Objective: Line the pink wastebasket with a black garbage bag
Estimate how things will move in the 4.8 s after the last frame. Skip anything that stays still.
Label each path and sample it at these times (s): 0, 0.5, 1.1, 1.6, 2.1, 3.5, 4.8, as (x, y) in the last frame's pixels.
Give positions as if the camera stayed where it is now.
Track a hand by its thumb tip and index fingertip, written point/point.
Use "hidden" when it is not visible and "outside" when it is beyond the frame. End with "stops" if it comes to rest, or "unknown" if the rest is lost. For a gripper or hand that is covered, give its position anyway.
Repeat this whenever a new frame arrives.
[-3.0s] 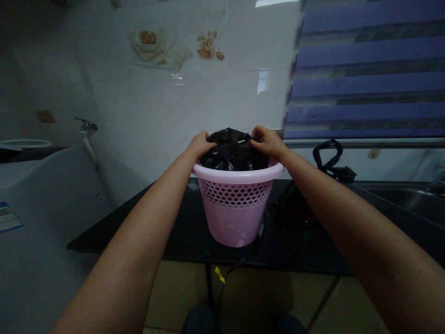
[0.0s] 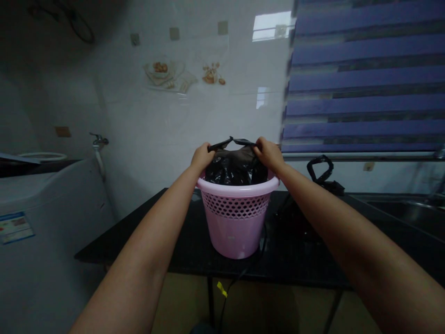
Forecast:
black garbage bag liner: (235, 167) (235, 166) (233, 164) (235, 165) (241, 169) (241, 178) (240, 186)
left hand: (214, 151)/(214, 151) (215, 155)/(214, 153) (205, 159)/(206, 151) (205, 163)/(204, 158) (207, 169)/(209, 167) (205, 193)/(206, 189) (206, 205)/(209, 204)
right hand: (254, 147)/(255, 146) (253, 155)/(256, 153) (259, 161)/(261, 159) (267, 165)/(267, 161) (277, 173)/(277, 167) (284, 188)/(285, 186) (282, 196)/(284, 198)

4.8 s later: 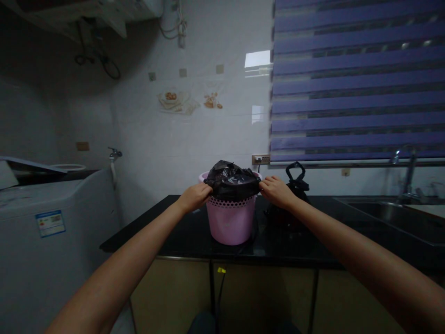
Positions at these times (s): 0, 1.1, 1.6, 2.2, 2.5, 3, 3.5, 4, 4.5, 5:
left hand: (209, 195)/(211, 195) (206, 199)/(208, 199) (205, 199)/(204, 197) (206, 198)/(206, 195) (207, 200)/(206, 193) (212, 205)/(209, 193) (211, 204)/(208, 196) (214, 204)/(210, 196) (215, 202)/(211, 198) (209, 197)/(207, 197)
right hand: (261, 188)/(263, 190) (261, 196)/(262, 195) (263, 197)/(261, 195) (260, 190)/(259, 191) (258, 191)/(257, 191) (257, 192)/(258, 192) (258, 191)/(258, 192) (258, 192)/(259, 192) (259, 192)/(260, 192) (262, 191)/(260, 191)

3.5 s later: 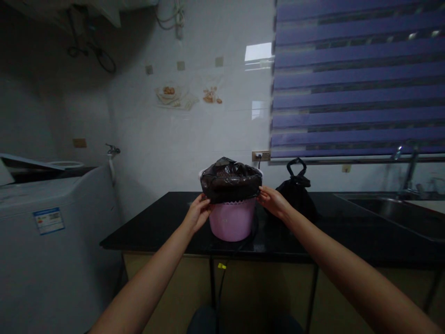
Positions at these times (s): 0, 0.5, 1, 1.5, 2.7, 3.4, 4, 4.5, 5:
left hand: (211, 201)/(208, 193) (214, 201)/(210, 193) (215, 199)/(211, 195) (209, 194)/(207, 194) (205, 172)/(204, 174) (199, 176)/(198, 179) (199, 182)/(198, 184) (192, 174)/(191, 175) (220, 176)/(223, 173)
right hand: (259, 188)/(259, 188) (259, 188)/(259, 189) (260, 189)/(261, 188) (263, 187)/(261, 187) (261, 170)/(262, 174) (265, 179)/(264, 182) (266, 184)/(264, 185) (268, 173)/(268, 176) (243, 176)/(240, 172)

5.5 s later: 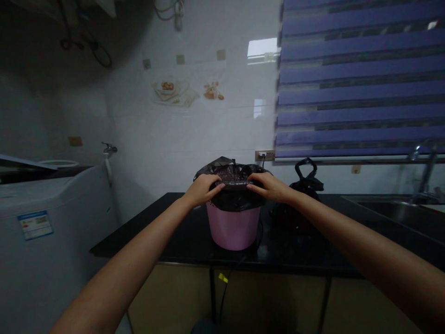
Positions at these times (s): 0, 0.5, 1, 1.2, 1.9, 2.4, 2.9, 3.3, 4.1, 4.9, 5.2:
pink plastic wastebasket: (234, 215) (234, 216) (234, 224) stops
left hand: (224, 185)/(223, 184) (225, 190)/(221, 184) (224, 195)/(220, 188) (223, 195)/(220, 187) (206, 173)/(208, 174) (196, 173)/(200, 172) (195, 177)/(197, 178) (196, 179)/(196, 180) (196, 180)/(198, 178) (208, 180)/(211, 174) (212, 185)/(217, 181)
right hand: (246, 186)/(247, 184) (246, 187)/(246, 183) (248, 192)/(247, 187) (247, 192)/(247, 188) (267, 165)/(263, 165) (270, 172)/(267, 172) (270, 177)/(268, 179) (270, 183)/(267, 184) (269, 182)/(264, 181) (256, 175)/(253, 173) (246, 187)/(243, 184)

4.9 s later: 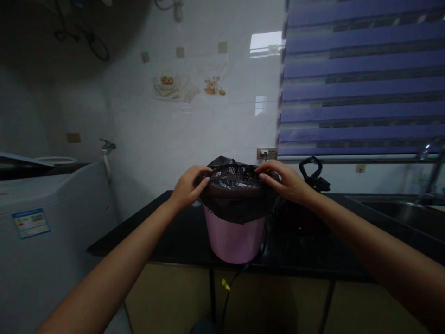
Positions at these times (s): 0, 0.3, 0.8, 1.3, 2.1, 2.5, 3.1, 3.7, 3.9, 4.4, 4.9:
left hand: (208, 179)/(212, 173) (212, 185)/(218, 180) (213, 187)/(216, 185) (215, 190)/(215, 189) (214, 188)/(217, 184) (198, 171)/(203, 168) (195, 172)/(200, 172) (193, 170)/(195, 172) (194, 168)/(195, 170) (206, 162)/(206, 165) (209, 168)/(212, 165)
right hand: (260, 175)/(257, 172) (249, 187)/(245, 184) (253, 193)/(250, 187) (252, 194)/(254, 192) (254, 185)/(249, 183) (270, 160)/(264, 166) (271, 168)/(265, 169) (271, 168)/(267, 170) (271, 167)/(267, 170) (259, 160)/(256, 162) (252, 162)/(249, 164)

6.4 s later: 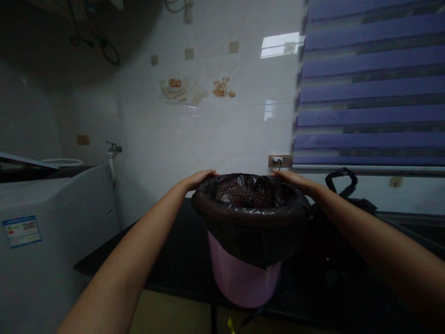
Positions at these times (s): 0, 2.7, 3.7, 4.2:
left hand: (217, 172)/(223, 179) (207, 175)/(212, 180) (213, 177)/(211, 180) (214, 183)/(205, 186)
right hand: (272, 170)/(268, 179) (283, 183)/(277, 186) (270, 181)/(273, 185) (277, 182)/(286, 186)

